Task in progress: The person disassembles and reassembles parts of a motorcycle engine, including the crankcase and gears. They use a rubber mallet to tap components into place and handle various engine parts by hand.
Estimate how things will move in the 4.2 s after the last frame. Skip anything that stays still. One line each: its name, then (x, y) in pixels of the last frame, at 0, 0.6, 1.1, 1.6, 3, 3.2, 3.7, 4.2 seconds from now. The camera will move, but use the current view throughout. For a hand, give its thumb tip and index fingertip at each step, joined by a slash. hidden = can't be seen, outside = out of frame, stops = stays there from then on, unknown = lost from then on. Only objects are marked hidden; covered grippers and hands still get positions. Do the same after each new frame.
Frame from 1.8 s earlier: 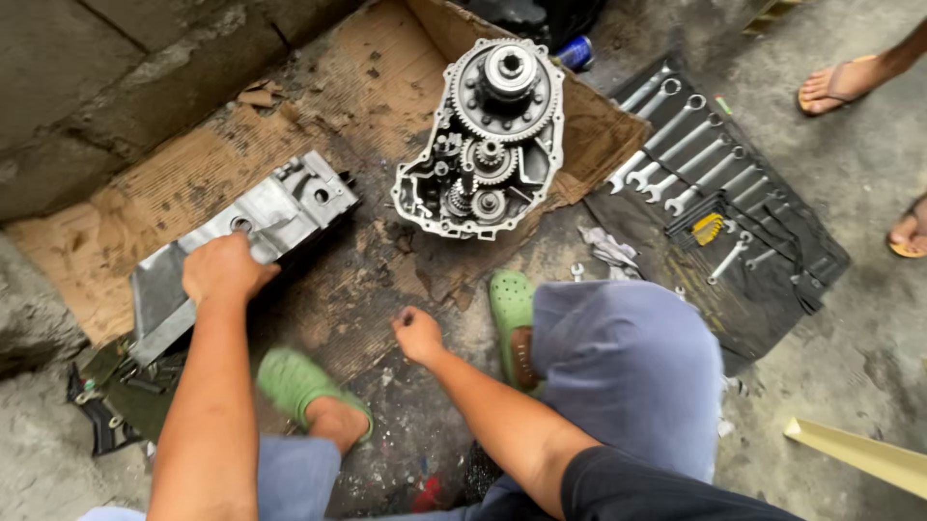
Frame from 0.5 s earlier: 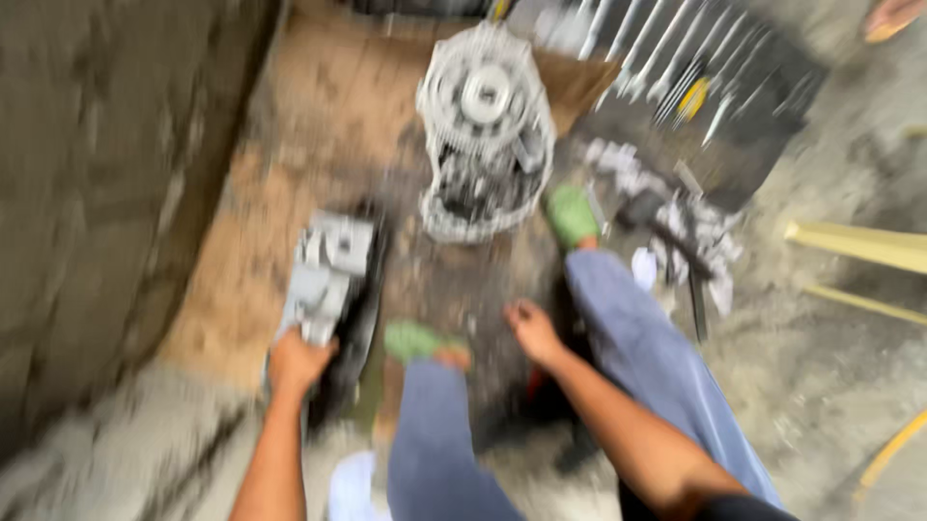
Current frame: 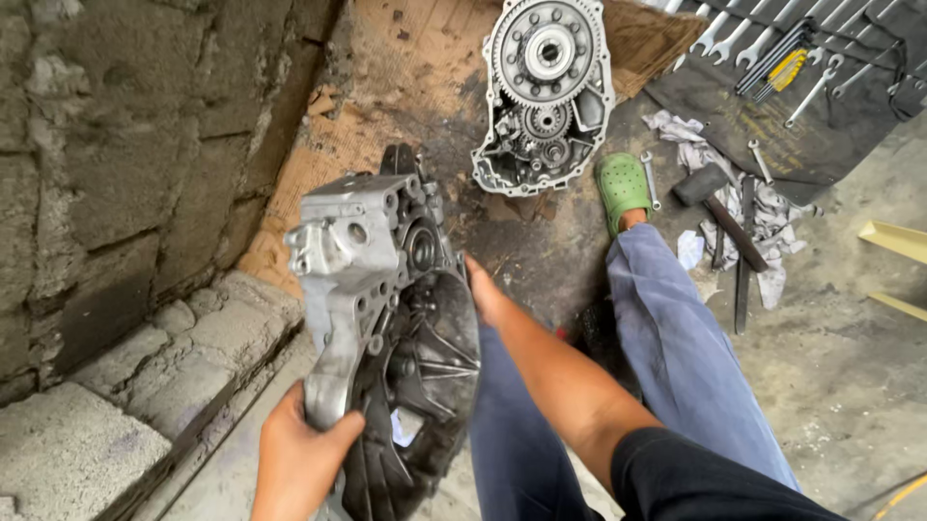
silver cast-metal bell housing cover: (388, 333) (403, 345) (473, 263) (523, 271) (538, 166) (544, 158) (540, 168) (544, 167)
left hand: (356, 416)/(334, 397) (355, 479)/(344, 429) (363, 260)/(386, 280) (433, 247)/(436, 267) (459, 116)/(451, 154) (462, 107)/(450, 151) (461, 117)/(447, 157) (473, 113)/(444, 155)
right hand: (461, 246)/(429, 266) (450, 263)/(420, 285) (553, 190)/(522, 205) (625, 198)/(614, 189) (656, 96)/(610, 116) (665, 78)/(615, 98) (658, 94)/(611, 109) (661, 105)/(620, 117)

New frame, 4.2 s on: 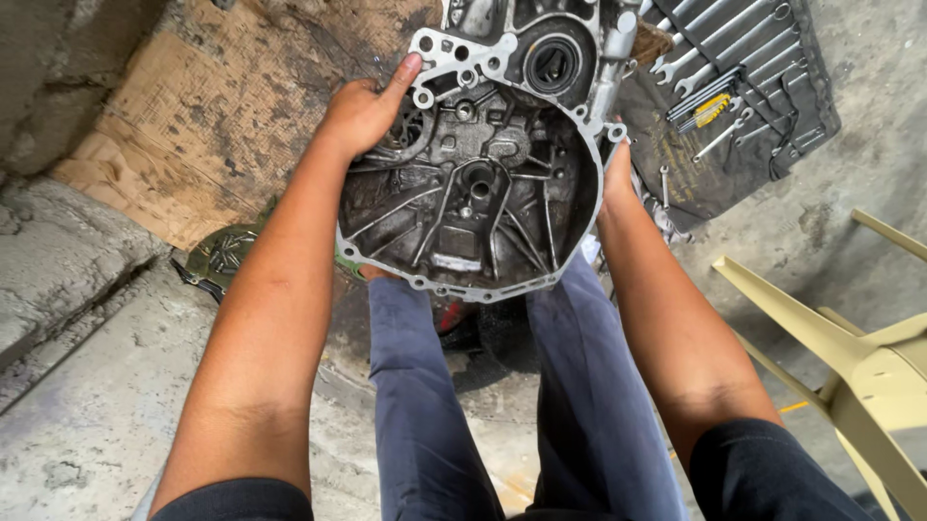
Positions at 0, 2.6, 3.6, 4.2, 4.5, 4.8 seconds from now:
right hand: (612, 115)/(570, 114) (631, 109)/(576, 105) (613, 113)/(560, 113) (601, 100)/(561, 111) (602, 108)/(562, 120) (636, 64)/(615, 70)

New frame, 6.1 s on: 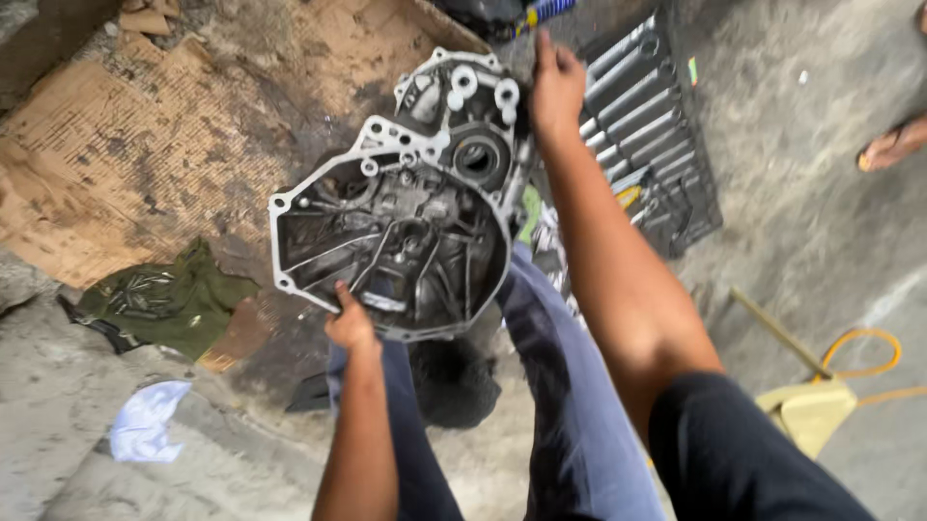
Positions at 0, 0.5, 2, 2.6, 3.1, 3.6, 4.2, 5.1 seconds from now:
silver cast-metal bell housing cover: (408, 210) (409, 208) (432, 204) (424, 207) stops
left hand: (340, 276)/(350, 299) (340, 278)/(352, 297) (357, 260)/(367, 288) (358, 272)/(366, 298) (356, 273)/(365, 292) (357, 286)/(379, 303) (368, 285)/(384, 301) (360, 279)/(372, 295)
right hand: (548, 29)/(539, 64) (537, 8)/(539, 55) (580, 11)/(572, 49) (567, 33)/(563, 78) (568, 33)/(555, 72) (546, 22)/(537, 41) (544, 2)/(541, 50) (540, 19)/(536, 55)

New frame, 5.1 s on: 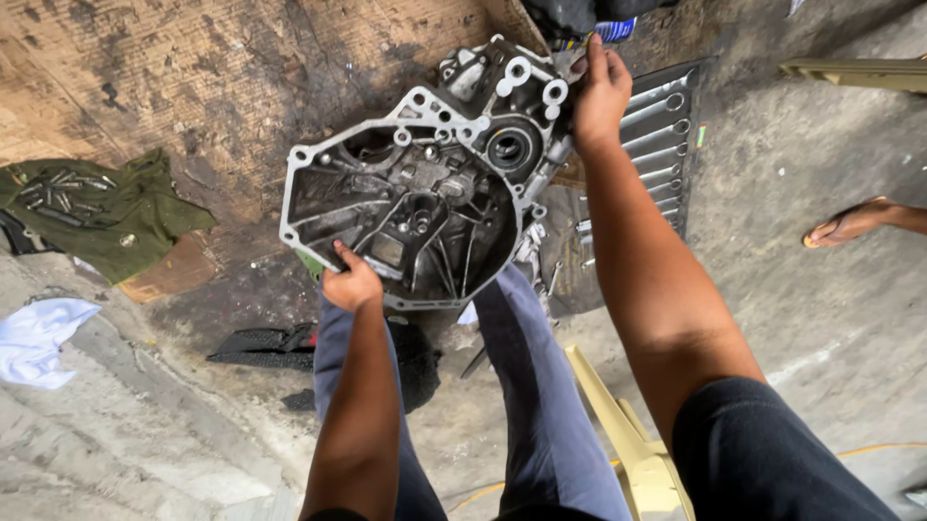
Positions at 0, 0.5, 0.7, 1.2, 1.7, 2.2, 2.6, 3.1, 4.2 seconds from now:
silver cast-metal bell housing cover: (423, 182) (431, 200) (414, 235) (150, 315) (95, 256) (114, 166) (151, 158) (184, 177) (223, 199)
left hand: (336, 239)/(342, 258) (337, 260)/(354, 292) (299, 287)/(318, 315) (59, 403)/(49, 424) outside (48, 206)/(27, 220) (50, 150)/outside (89, 140)/(37, 138) (135, 233)/(122, 228)
right hand: (600, 39)/(583, 72) (620, 24)/(608, 63) (651, 60)/(637, 107) (329, 148)/(334, 184) (323, 163)/(312, 181) (297, 199)/(306, 195) (315, 203)/(320, 202) (232, 216)/(232, 197) (168, 106)/(217, 44)

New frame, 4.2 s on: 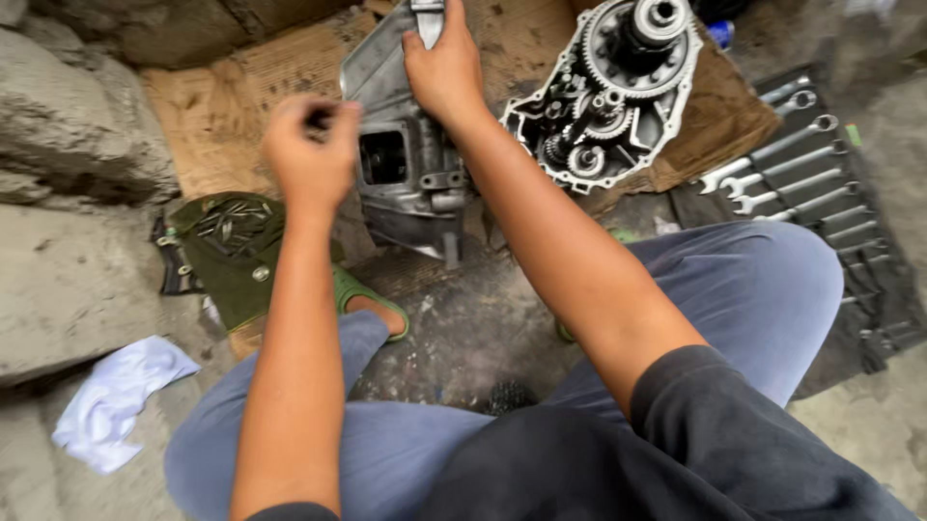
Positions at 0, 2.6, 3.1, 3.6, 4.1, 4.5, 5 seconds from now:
silver cast-metal bell housing cover: (406, 145) (366, 127) (365, 146) (339, 169) (355, 122) (318, 130) (322, 141)
left hand: (350, 113)/(337, 121) (336, 173)/(344, 174) (339, 180)/(360, 192) (290, 166)/(275, 169) (259, 85)/(262, 83) (354, 170)/(277, 124) (316, 158)/(250, 115)
right hand: (403, 20)/outside (284, 5)/(328, 8) (305, 30)/(339, 10) (285, 64)/(312, 9) (296, 56)/outside (292, 52)/(287, 27) (418, 174)/(435, 176)

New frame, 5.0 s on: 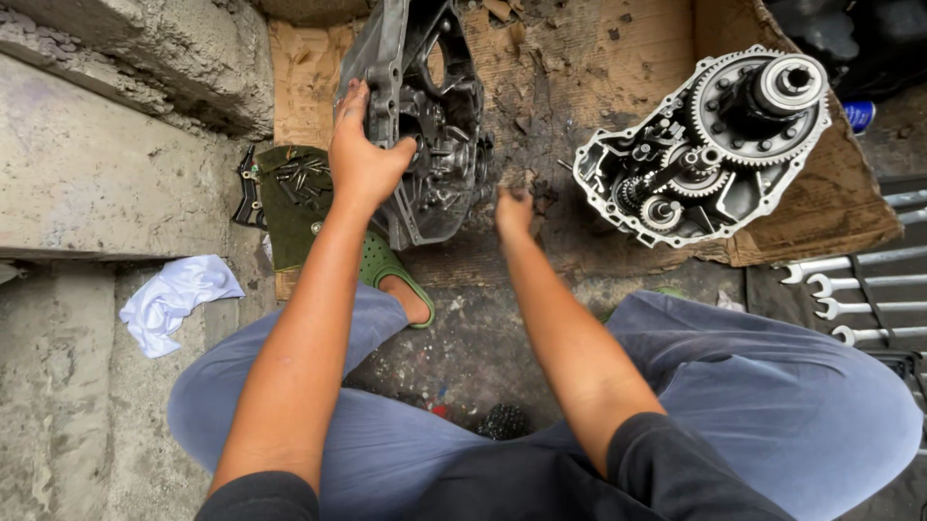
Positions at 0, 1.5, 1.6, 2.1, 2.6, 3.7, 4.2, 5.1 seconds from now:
silver cast-metal bell housing cover: (417, 123) (385, 113) (379, 107) (353, 178) (349, 212) (360, 227) (342, 209) (380, 201)
left hand: (407, 138)/(361, 84) (318, 45)/(288, 28) (301, 50)/(268, 34) (274, 215)/(268, 215) (312, 260)/(303, 248) (317, 271)/(301, 280) (363, 287)/(345, 302) (690, 218)/(644, 160)
right hand: (498, 175)/(514, 181) (424, 166)/(424, 174) (420, 162)/(434, 173) (413, 207)/(458, 193) (462, 204)/(472, 182) (763, 144)/(789, 83) (745, 174)/(771, 114) (724, 177)/(755, 121)

